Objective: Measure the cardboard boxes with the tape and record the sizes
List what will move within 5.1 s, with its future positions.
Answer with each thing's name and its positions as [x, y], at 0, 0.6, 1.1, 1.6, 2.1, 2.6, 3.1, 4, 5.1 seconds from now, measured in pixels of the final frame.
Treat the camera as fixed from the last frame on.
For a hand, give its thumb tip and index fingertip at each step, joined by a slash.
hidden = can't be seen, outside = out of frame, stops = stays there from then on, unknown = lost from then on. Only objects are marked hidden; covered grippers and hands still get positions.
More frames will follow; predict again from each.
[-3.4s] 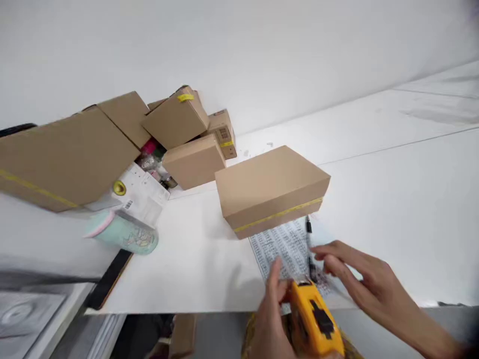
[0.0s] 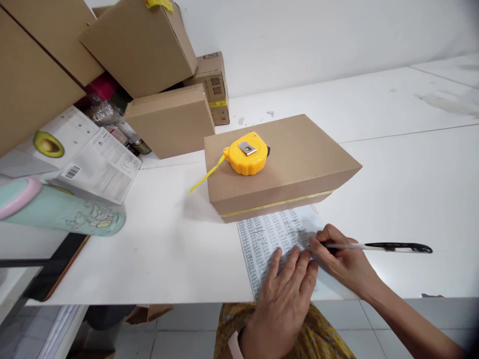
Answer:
black and clear pen: [365, 246] [367, 246] [366, 245] [365, 244] [365, 244] [364, 243] [366, 242] [368, 242] [374, 262]
left hand: [311, 293]/[316, 262] [311, 291]/[315, 262] [311, 291]/[315, 263] [311, 290]/[315, 263] [311, 291]/[315, 263] [311, 291]/[315, 263] [312, 291]/[314, 263] [311, 290]/[315, 263] [321, 301]/[317, 265]
right hand: [309, 238]/[320, 249] [311, 237]/[322, 248] [311, 237]/[323, 249] [312, 237]/[323, 249] [312, 236]/[324, 249] [312, 236]/[324, 249] [312, 235]/[327, 248] [314, 235]/[327, 246] [333, 230]/[330, 227]

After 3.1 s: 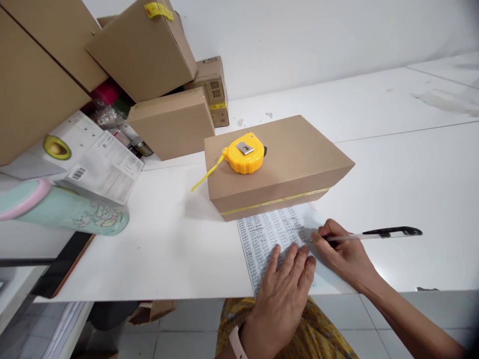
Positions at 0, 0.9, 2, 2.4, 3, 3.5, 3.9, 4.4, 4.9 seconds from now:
yellow tape measure: [245, 153] [245, 153] [245, 153] [245, 153] [291, 187] [274, 223] [157, 167] [185, 169] [185, 167]
black and clear pen: [361, 236] [363, 237] [375, 259] [343, 265] stops
left hand: [310, 285]/[312, 258] [309, 284]/[313, 258] [319, 295]/[315, 260] [265, 219]/[263, 202] [311, 207]/[285, 152] [293, 249]/[253, 181] [154, 149]/[159, 152] [184, 155]/[189, 163] [183, 152]/[189, 160]
right hand: [309, 232]/[324, 243] [311, 231]/[324, 242] [330, 226]/[328, 223] [346, 227]/[332, 208] [395, 226]/[373, 212] [414, 196]/[379, 208] [331, 124]/[338, 135] [307, 129]/[313, 138] [306, 130]/[313, 143]

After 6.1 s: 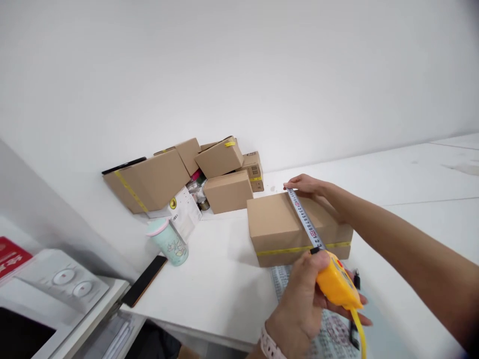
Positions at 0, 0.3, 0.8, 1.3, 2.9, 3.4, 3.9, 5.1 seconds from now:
yellow tape measure: [338, 283] [342, 285] [298, 288] [249, 245] [333, 317] [330, 340] outside [300, 285]
cardboard box with yellow tape stripe: [298, 228] [298, 228] [298, 228] [307, 221] [305, 214] [306, 229] [297, 224] [297, 224]
left hand: [326, 257]/[336, 265] [320, 256]/[336, 268] [297, 281]/[290, 259] [249, 241]/[249, 234] [346, 333]/[330, 302] outside/[330, 322] outside/[334, 356] [302, 307]/[309, 284]
right hand: [281, 189]/[292, 194] [281, 194]/[288, 196] [308, 165]/[302, 173] [337, 192]/[329, 193] [323, 186]/[299, 185] [318, 207]/[312, 194] unknown

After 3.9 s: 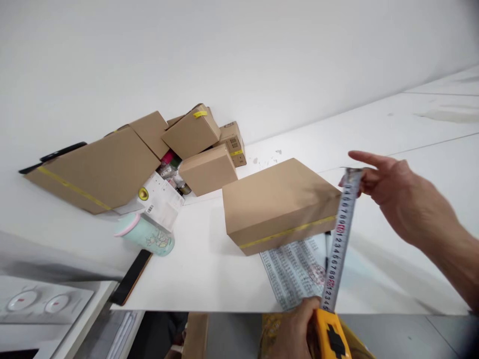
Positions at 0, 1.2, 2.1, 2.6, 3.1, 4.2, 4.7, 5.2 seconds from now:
yellow tape measure: [332, 337] [286, 256] [275, 256] stops
black and clear pen: [328, 249] [330, 239] [342, 247] [350, 253] [352, 243] [345, 241] [348, 241] [345, 239]
left hand: outside/[317, 306] [289, 272]/[294, 251] [329, 288]/[311, 255] stops

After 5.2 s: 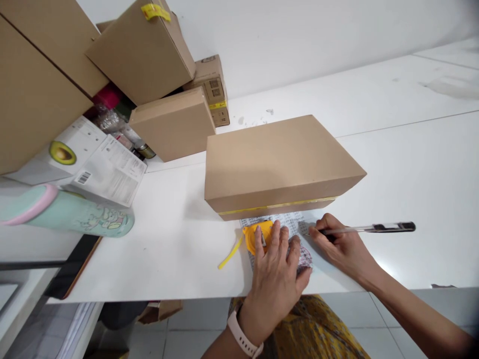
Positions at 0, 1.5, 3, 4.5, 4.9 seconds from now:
yellow tape measure: [259, 235] [259, 235] [259, 235] [277, 250] [286, 256]
black and clear pen: [359, 229] [362, 229] [364, 227] [310, 237] [310, 237]
left hand: [313, 268]/[298, 239] [313, 267]/[298, 238] [314, 269]/[299, 239] [288, 269]/[261, 210] [300, 278]/[270, 215]
right hand: [307, 227]/[320, 239] [309, 225]/[323, 237] [314, 226]/[323, 236] [333, 228]/[336, 244] [335, 225]/[326, 255]

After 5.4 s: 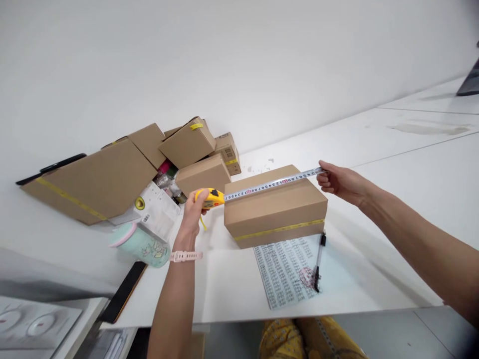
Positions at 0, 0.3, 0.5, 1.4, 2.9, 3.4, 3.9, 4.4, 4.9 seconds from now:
yellow tape measure: [210, 197] [202, 202] [210, 200] [203, 209] [306, 242] [306, 242] [288, 250] [224, 257] [261, 254]
cardboard box with yellow tape stripe: [275, 206] [275, 206] [275, 206] [275, 206] [275, 206] [275, 206] [275, 206] [271, 207] [268, 186]
left hand: [208, 189]/[207, 192] [197, 190]/[201, 199] [204, 190]/[207, 198] [200, 197]/[205, 206] [288, 221]/[302, 227] [289, 222]/[301, 227] [277, 238]/[285, 233] [221, 250]/[220, 239] [264, 249]/[252, 230]
right hand: [316, 160]/[326, 174] [301, 170]/[307, 182] [296, 171]/[302, 184] [291, 172]/[296, 186] [253, 173]/[265, 175] [253, 174]/[266, 174] [258, 155]/[266, 163] [317, 175]/[302, 178] [278, 154]/[273, 158]

